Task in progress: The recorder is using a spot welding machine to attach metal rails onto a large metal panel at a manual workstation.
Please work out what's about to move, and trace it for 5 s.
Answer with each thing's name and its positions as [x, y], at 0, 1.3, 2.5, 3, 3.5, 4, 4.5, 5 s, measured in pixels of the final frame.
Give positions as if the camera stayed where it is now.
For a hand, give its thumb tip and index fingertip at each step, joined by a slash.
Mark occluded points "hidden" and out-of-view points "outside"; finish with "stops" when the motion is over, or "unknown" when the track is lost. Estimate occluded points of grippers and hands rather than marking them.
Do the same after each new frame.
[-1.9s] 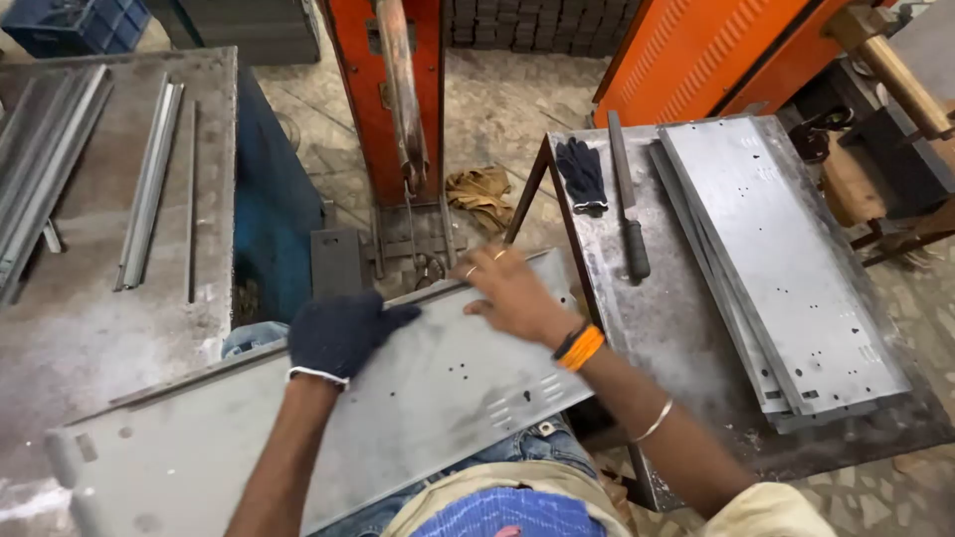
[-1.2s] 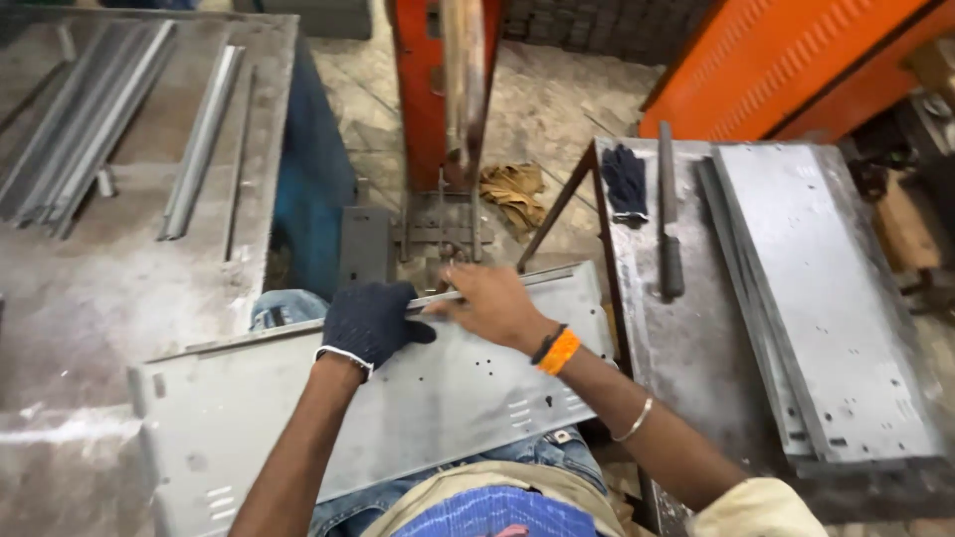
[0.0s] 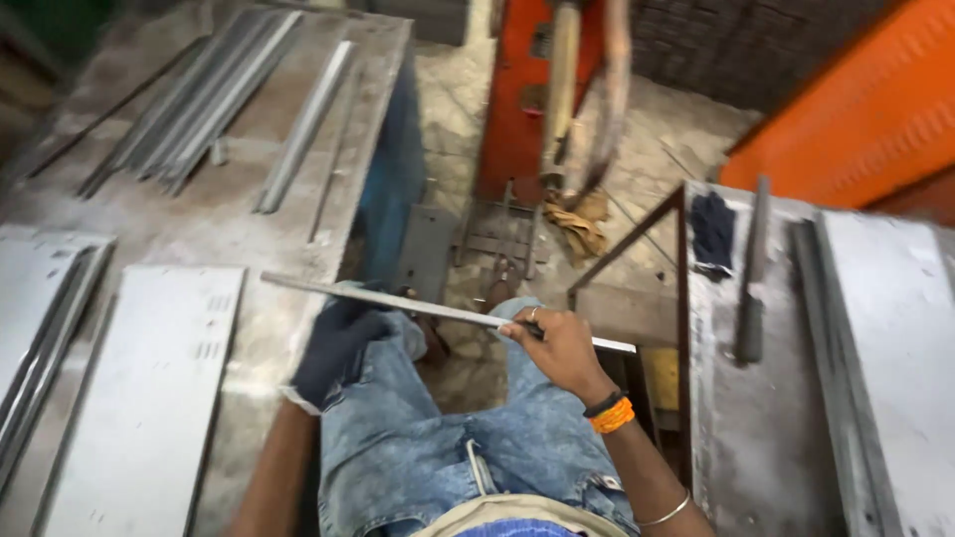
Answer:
perforated grey metal panel: [898, 358] outside outside outside [623, 204] [542, 174] [531, 182] [527, 145]
flat metal spacer bar: [448, 312] [872, 366] outside outside [643, 152] [584, 104] [638, 118] [620, 95]
thin metal rail: [334, 157] [334, 157] [334, 157] [334, 157] [327, 171] [320, 185] [312, 200] [309, 225]
left hand: [380, 319]/[381, 292] [726, 307]/[725, 317] [783, 245]/[762, 233] [639, 285]/[664, 260] [586, 269]/[615, 238] [572, 281]/[599, 246] [310, 218]/[298, 215] [314, 237]/[299, 240]
right hand: [504, 329]/[516, 326] [842, 340]/[852, 336] outside/[917, 301] outside [655, 163]/[667, 152] [615, 113]/[640, 127] [647, 122]/[657, 128] [632, 107]/[643, 99]

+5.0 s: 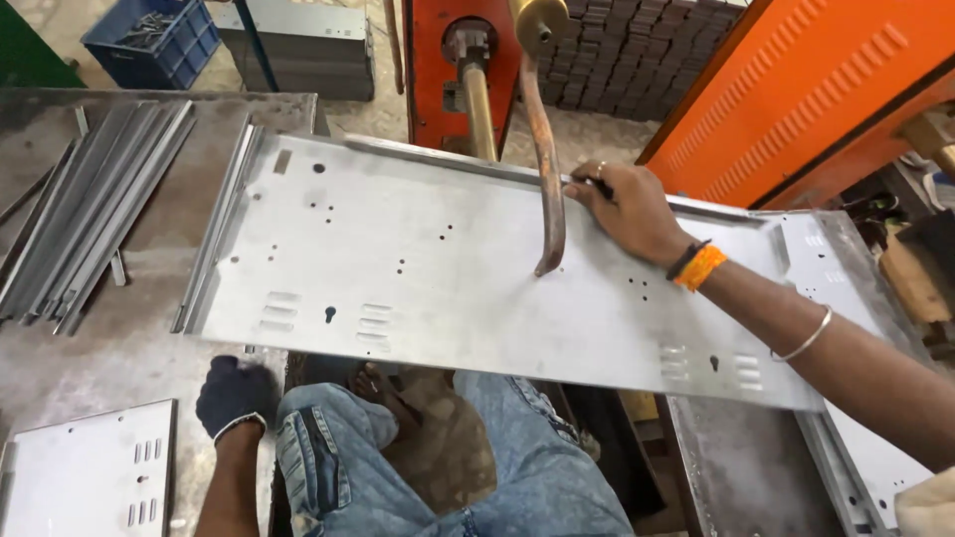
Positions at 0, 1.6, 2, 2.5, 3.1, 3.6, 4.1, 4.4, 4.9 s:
perforated grey metal panel: [489, 268] [489, 289] [501, 295] [507, 287] [511, 289] [508, 287] [494, 298] [497, 299] [550, 379]
flat metal spacer bar: [555, 179] [514, 182] [512, 178] [522, 183] [505, 183] [516, 182] [511, 183] [517, 186] [565, 254]
thin metal rail: [251, 351] [324, 236] [512, 215] [539, 198] [525, 200] [538, 195] [533, 197] [540, 200] [602, 275]
left hand: [259, 364]/[242, 371] [78, 284]/[109, 274] [329, 216]/[320, 216] [310, 219]/[320, 197] [279, 185]/[297, 150] [315, 213]/[322, 193] [307, 208]/[310, 197] [306, 213]/[310, 199] [347, 290]/[357, 271]
right hand: [571, 190]/[578, 178] [560, 180]/[544, 170] [561, 188]/[552, 180] [558, 185]/[554, 180] [544, 185]/[557, 183] [536, 186]/[555, 189] [585, 188]/[592, 177] [552, 193]/[574, 189] [606, 250]/[618, 246]

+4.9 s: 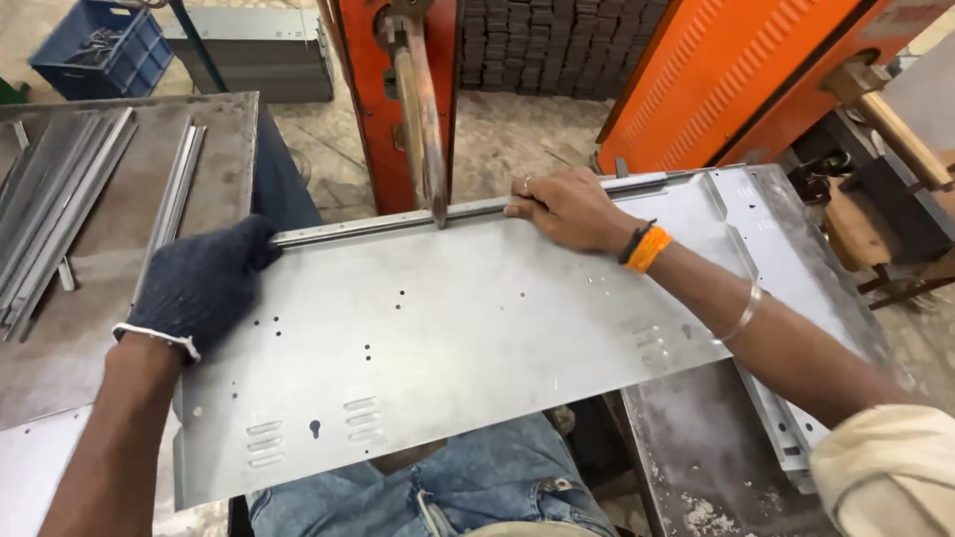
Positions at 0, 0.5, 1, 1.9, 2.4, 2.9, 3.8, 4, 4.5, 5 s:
perforated grey metal panel: [463, 328] [467, 319] [496, 317] [560, 301] [617, 294] [628, 299] [379, 335] [336, 351] [333, 362] [335, 362]
flat metal spacer bar: [470, 209] [477, 200] [498, 204] [558, 198] [593, 192] [609, 202] [383, 216] [354, 224] [345, 237] [349, 242]
thin metal rail: [477, 216] [485, 207] [505, 213] [565, 206] [601, 200] [616, 210] [390, 224] [361, 232] [351, 245] [355, 251]
left hand: [258, 252]/[268, 233] [260, 258]/[275, 229] [299, 239]/[309, 218] [365, 239]/[371, 224] [405, 186]/[409, 193] [412, 193]/[420, 192] [291, 214]/[280, 198] [408, 230]/[391, 223] [422, 233]/[397, 236] [424, 232]/[397, 237]
right hand: [509, 202]/[525, 200] [513, 207]/[536, 205] [510, 209]/[528, 205] [556, 210]/[579, 210] [595, 197]/[622, 200] [609, 207]/[623, 195] [536, 215]/[552, 211] [505, 220]/[526, 218] [489, 222]/[511, 224] [490, 221]/[502, 213]

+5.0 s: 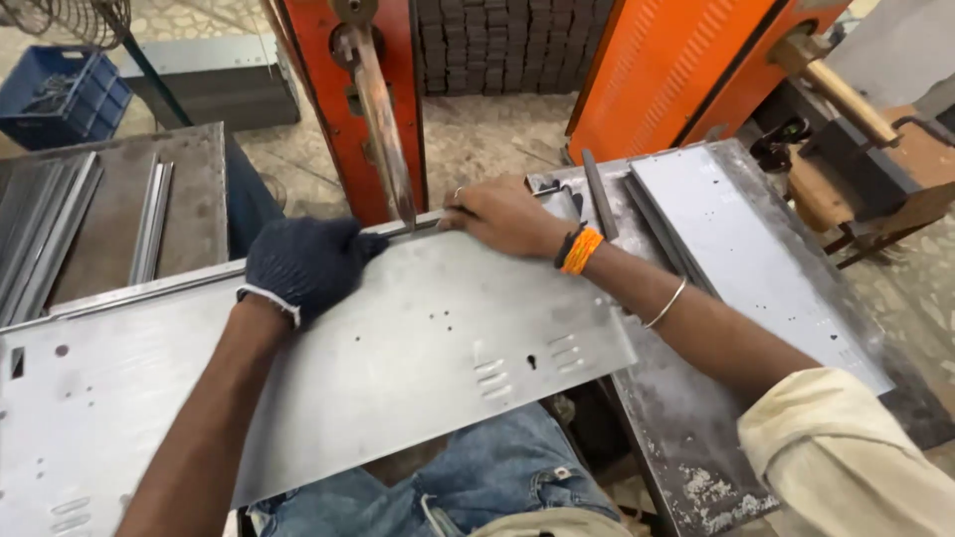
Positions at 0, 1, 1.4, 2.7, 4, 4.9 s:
perforated grey metal panel: [306, 376] [221, 403] [204, 401] [280, 474] [263, 497] outside
flat metal spacer bar: [306, 257] [214, 266] [196, 263] [261, 370] [506, 305] [294, 373]
thin metal rail: [313, 264] [217, 281] [202, 281] [295, 419] [141, 533] outside
left hand: [380, 238]/[355, 246] [290, 258]/[259, 272] [277, 258]/[237, 273] [360, 345]/[319, 361] [258, 378]/[244, 389] [189, 429]/[203, 418]
right hand: [445, 220]/[456, 211] [461, 214]/[463, 212] [465, 217]/[455, 216] [465, 314]/[450, 284] [565, 324]/[577, 321] [362, 376]/[372, 367]

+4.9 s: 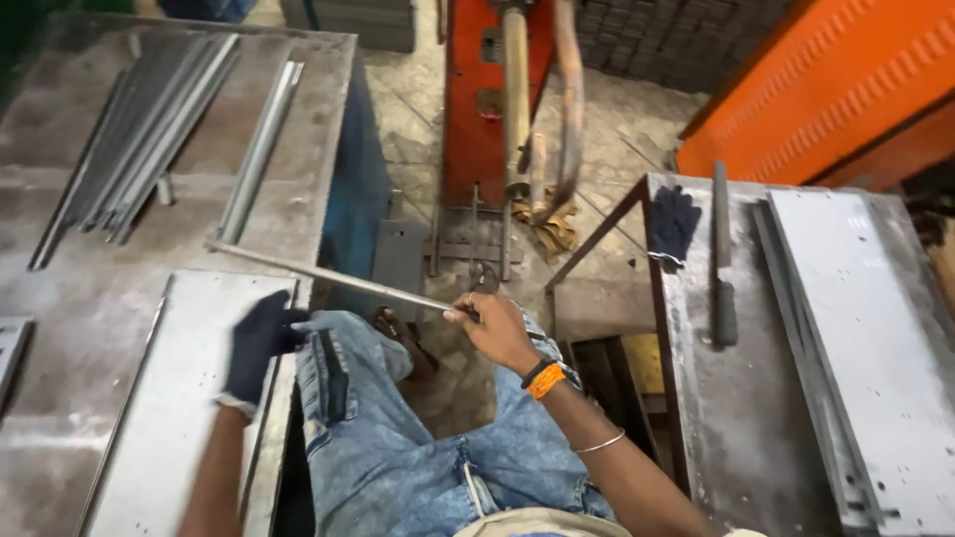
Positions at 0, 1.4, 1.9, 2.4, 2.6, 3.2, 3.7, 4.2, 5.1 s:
perforated grey metal panel: [187, 410] hidden hidden [206, 363] stops
perforated grey metal panel: [880, 343] [905, 330] [876, 195] [778, 321] [668, 314] [537, 236] [492, 229] [490, 212] [481, 204]
flat metal spacer bar: [388, 292] [873, 323] outside outside outside [662, 172] [519, 145] [576, 128] [558, 123]
left hand: [287, 313]/[299, 307] [687, 322]/[689, 332] [756, 256]/[748, 237] [650, 355]/[675, 334] [616, 379]/[636, 347] [563, 310]/[581, 284] [558, 316]/[568, 285] [314, 255]/[311, 254] [260, 252]/[235, 252]
right hand: [448, 315]/[457, 309] [857, 318]/[865, 320] outside outside outside [726, 191]/[731, 176] [558, 149]/[577, 132] [591, 135]/[599, 144] [581, 132]/[590, 129]

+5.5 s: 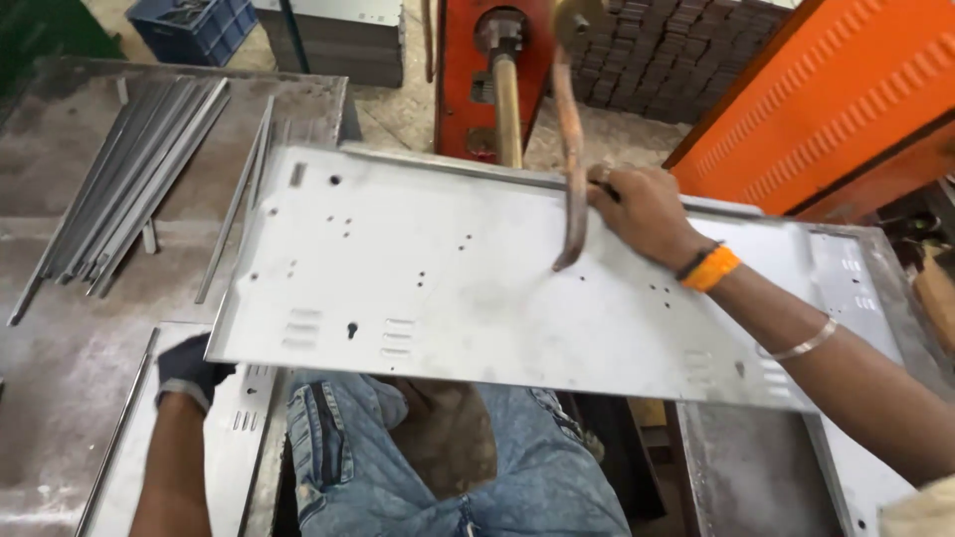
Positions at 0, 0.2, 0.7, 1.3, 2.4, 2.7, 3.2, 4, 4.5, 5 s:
perforated grey metal panel: [515, 283] [517, 289] [518, 294] [539, 306] [540, 295] [540, 293] [526, 309] [527, 328] [558, 384] [586, 385]
flat metal spacer bar: [552, 179] [540, 180] [537, 184] [557, 192] [547, 189] [550, 188] [555, 187] [554, 211] [573, 257] [607, 257]
thin metal rail: [246, 239] [198, 237] [297, 312] [542, 231] [557, 199] [563, 196] [560, 199] [560, 220] [580, 265] [621, 265]
left hand: [232, 343]/[228, 346] [181, 381]/[186, 371] [111, 389]/[113, 364] [384, 225]/[380, 230] [323, 207]/[330, 178] [353, 212]/[347, 176] [338, 214]/[339, 214] [353, 234]/[349, 221] [362, 286]/[358, 272] [401, 279]/[405, 265]
right hand: [589, 191]/[591, 186] [583, 188]/[585, 187] [582, 182]/[596, 190] [587, 186]/[581, 181] [582, 193]/[613, 199] [588, 189]/[594, 190] [683, 187]/[683, 176] [702, 209]/[732, 217] [736, 247]/[756, 251] [651, 265]/[669, 263]

